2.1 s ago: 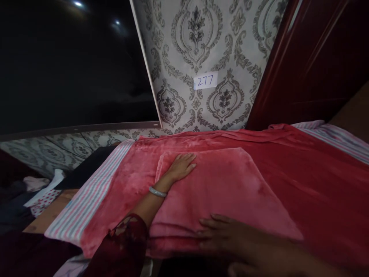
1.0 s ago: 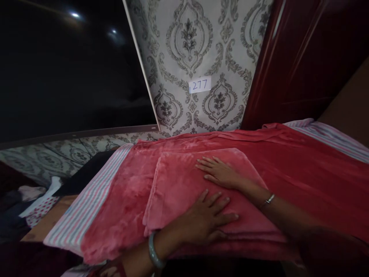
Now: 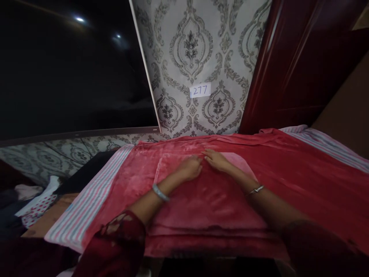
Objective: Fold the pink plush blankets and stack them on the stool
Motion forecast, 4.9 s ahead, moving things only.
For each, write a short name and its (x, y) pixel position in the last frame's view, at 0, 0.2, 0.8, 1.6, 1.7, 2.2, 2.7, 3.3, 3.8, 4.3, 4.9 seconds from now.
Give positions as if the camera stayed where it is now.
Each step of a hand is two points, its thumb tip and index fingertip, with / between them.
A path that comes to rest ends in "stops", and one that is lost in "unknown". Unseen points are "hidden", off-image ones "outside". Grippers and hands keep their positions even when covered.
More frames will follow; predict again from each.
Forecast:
right hand: (205, 158)/(201, 153) (202, 162)/(199, 157) (221, 156)/(219, 155) (214, 166)/(209, 159) (214, 167)/(209, 160) (213, 167)/(208, 161) (243, 170)/(242, 162) (237, 200)/(233, 184) (272, 200)/(263, 183) (216, 221)/(206, 202) (224, 178)/(216, 168)

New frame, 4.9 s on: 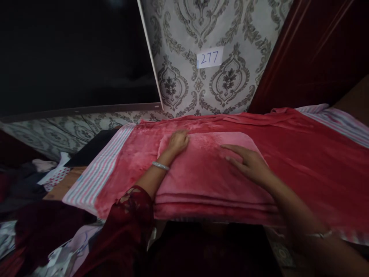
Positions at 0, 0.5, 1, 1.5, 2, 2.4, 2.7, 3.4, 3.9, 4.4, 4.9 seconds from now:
left hand: (188, 137)/(191, 133) (206, 186)/(210, 171) (191, 190)/(186, 171) (185, 160)/(181, 146) (185, 146)/(180, 139) (183, 145)/(178, 139) (182, 145)/(178, 138) (193, 147)/(192, 139) (188, 141)/(185, 136) (193, 158)/(191, 146) (186, 193)/(184, 172)
right hand: (227, 155)/(219, 145) (207, 150)/(204, 142) (207, 151)/(204, 143) (205, 150)/(203, 143) (206, 149)/(204, 141) (195, 144)/(192, 136) (201, 142)/(200, 136) (212, 139)/(209, 136) stops

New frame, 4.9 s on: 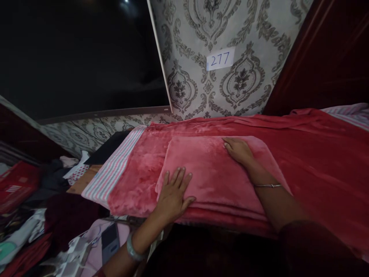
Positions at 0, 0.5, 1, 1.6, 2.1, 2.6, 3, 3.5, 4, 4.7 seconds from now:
folded pink plush blanket: (216, 171) (216, 171) (218, 171) (244, 167) (218, 175) (217, 175) (217, 175) (214, 175) (211, 173) (236, 163)
left hand: (193, 197)/(192, 175) (167, 200)/(180, 180) (161, 190)/(169, 176) (148, 105)/(146, 103) (190, 134)/(190, 129) (211, 154)/(208, 143) (182, 148)/(180, 141) (171, 155)/(171, 151) (172, 158)/(168, 148) (199, 166)/(187, 150)
right hand: (225, 143)/(221, 139) (255, 198)/(246, 175) (277, 211)/(270, 189) (338, 92)/(327, 78) (243, 133)/(241, 126) (222, 149)/(219, 142) (249, 146)/(249, 140) (270, 171)/(267, 158) (264, 172)/(259, 155) (307, 124)/(304, 119)

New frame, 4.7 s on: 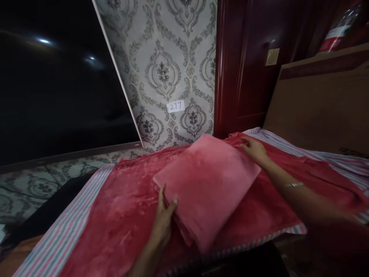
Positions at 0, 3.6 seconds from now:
left hand: (177, 195)/(164, 182) outside

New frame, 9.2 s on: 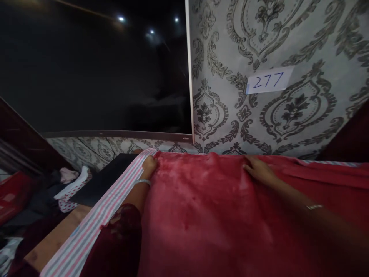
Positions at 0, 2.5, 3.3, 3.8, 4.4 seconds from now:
large coral-red plush blanket: (225, 212) (299, 255) (287, 239) (317, 260) (268, 212)
left hand: (156, 159)/(155, 161) (284, 239)/(284, 233) unknown
right hand: (244, 164)/(240, 156) outside unknown

